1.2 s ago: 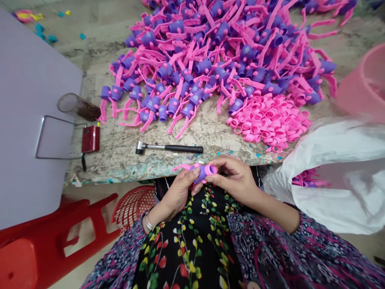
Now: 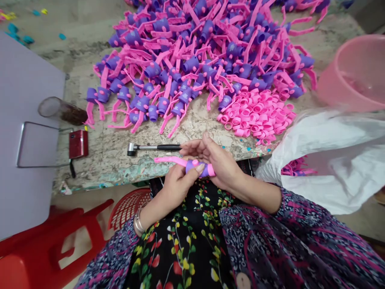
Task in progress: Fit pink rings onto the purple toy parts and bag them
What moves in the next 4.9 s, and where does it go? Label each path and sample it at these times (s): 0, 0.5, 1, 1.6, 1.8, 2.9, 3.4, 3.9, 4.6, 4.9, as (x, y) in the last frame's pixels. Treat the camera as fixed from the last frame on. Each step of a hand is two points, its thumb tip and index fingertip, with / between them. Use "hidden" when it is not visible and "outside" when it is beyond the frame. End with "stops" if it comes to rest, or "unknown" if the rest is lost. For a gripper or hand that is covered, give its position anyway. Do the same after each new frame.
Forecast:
purple toy part with pink legs and collar: (199, 169) (194, 166) (197, 166) (198, 168) (198, 167) (187, 176) (153, 183) (161, 197) (155, 182) (151, 182)
left hand: (202, 165)/(200, 171) (203, 160)/(197, 164) (200, 159)/(201, 162) (197, 156)/(196, 169) (196, 156)/(196, 171) (184, 163)/(189, 184) (137, 174)/(161, 186) (163, 183)/(177, 186) (145, 171)/(157, 184) (141, 172)/(154, 189)
right hand: (205, 128)/(183, 148) (208, 132)/(185, 149) (207, 130)/(183, 147) (205, 137)/(185, 150) (205, 138)/(186, 151) (185, 142)/(170, 158) (168, 151)/(157, 164) (148, 168)/(139, 184) (168, 152)/(168, 148) (178, 152)/(178, 144)

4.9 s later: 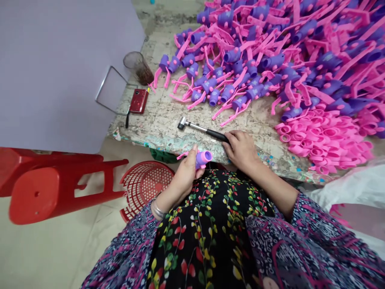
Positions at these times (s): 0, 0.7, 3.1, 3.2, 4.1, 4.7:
purple toy part with pink legs and collar: (201, 158) (180, 142) hidden hidden hidden hidden
small hammer with black handle: (208, 132) (222, 131) (215, 128) stops
purple toy part with pink legs: hidden hidden hidden hidden (242, 115) (257, 126)
left hand: (196, 145)/(200, 165) (169, 129)/(179, 143) (233, 99)/(221, 104) (234, 99)/(222, 104) (231, 122)/(227, 127) (240, 135)/(240, 139)
right hand: (224, 143)/(224, 135) (238, 151)/(231, 143) unknown

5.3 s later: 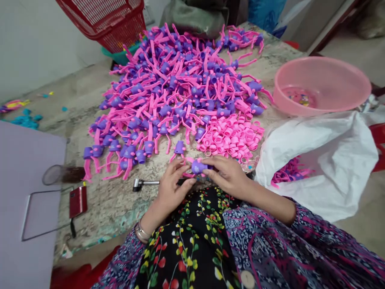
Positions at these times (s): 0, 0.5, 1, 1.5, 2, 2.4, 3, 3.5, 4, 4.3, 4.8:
purple toy part with pink legs: (197, 167) (180, 169) (176, 150) (177, 152) (174, 151) (171, 152) (171, 154) (173, 154) (172, 154) (177, 161) (184, 162)
pink plastic ring: hidden hidden hidden hidden (203, 136) (192, 148) (192, 153) (193, 158) (189, 158) (193, 150) (192, 154)
left hand: (191, 177)/(191, 169) (175, 161)/(191, 176) (188, 149)/(191, 156) (193, 153)/(191, 153) (191, 149)/(190, 149) (193, 151)/(191, 151) (190, 154)/(191, 158) (192, 157)/(193, 162) (190, 157)/(190, 162) (194, 164)/(193, 159) (182, 159)/(191, 174)
right hand: (204, 171)/(198, 164) (186, 166)/(176, 162) (211, 136)/(211, 140) (208, 140)/(208, 139) (204, 136)/(206, 133) (193, 145)/(194, 145) (194, 158)/(191, 149) (194, 157)/(188, 153) (190, 161)/(185, 152) (195, 151)/(193, 146) (194, 151)/(191, 150)

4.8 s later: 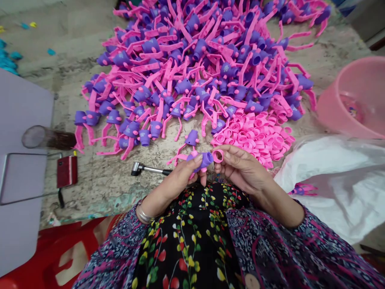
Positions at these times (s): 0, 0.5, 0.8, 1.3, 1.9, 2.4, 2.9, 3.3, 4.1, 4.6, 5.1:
purple toy part with pink legs: (200, 161) (201, 161) (201, 162) (200, 161) (198, 160) (197, 162) (196, 162) (197, 165) (197, 164) (197, 164) (198, 168)
pink plastic ring: (218, 157) (216, 157) (215, 157) (214, 157) (212, 158) (210, 160) (207, 158) (208, 161) (208, 160) (209, 160) (210, 166)
left hand: (200, 156)/(206, 176) (202, 158)/(198, 185) (202, 158)/(197, 185) (204, 157)/(196, 186) (207, 161)/(199, 179) (206, 164)/(196, 178) (197, 159)/(193, 175) (198, 159)/(198, 177) (197, 159)/(199, 174) (199, 158)/(200, 175) (202, 164)/(198, 179)
right hand: (223, 155)/(216, 150) (220, 158)/(216, 151) (218, 159)/(216, 151) (215, 160)/(214, 152) (212, 163)/(210, 154) (209, 166)/(203, 157) (205, 166)/(201, 154) (204, 168)/(202, 157) (204, 166)/(203, 158) (203, 169)/(205, 160) (203, 174)/(212, 169)

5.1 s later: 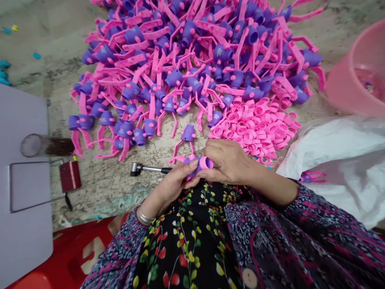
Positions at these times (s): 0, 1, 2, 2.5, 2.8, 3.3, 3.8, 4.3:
purple toy part with pink legs: (194, 166) (195, 165) (195, 168) (195, 168) (196, 167) (195, 162) (190, 161) (195, 157)
pink plastic ring: (206, 163) (208, 162) (207, 163) (208, 163) (207, 159) (206, 156) (204, 154) (203, 153)
left hand: (197, 161)/(195, 177) (199, 162)/(194, 176) (196, 160)/(195, 179) (196, 162)/(194, 178) (196, 157)/(197, 177) (194, 155)/(196, 170) (189, 155)/(191, 173) (187, 150)/(190, 166)
right hand: (197, 173)/(209, 165) (197, 169)/(213, 169) (194, 168)/(214, 168) (195, 166)/(214, 169) (199, 164)/(209, 162) (196, 150)/(189, 143) (196, 148)/(186, 135) (223, 123)/(198, 133)

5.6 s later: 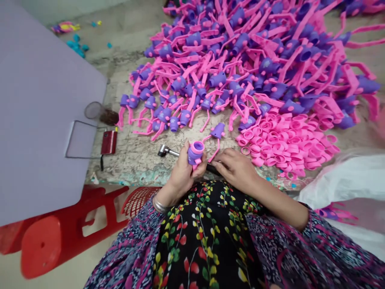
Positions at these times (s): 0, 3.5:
left hand: (187, 140)/(205, 162) (214, 142)/(208, 127)
right hand: (214, 162)/(214, 163) outside

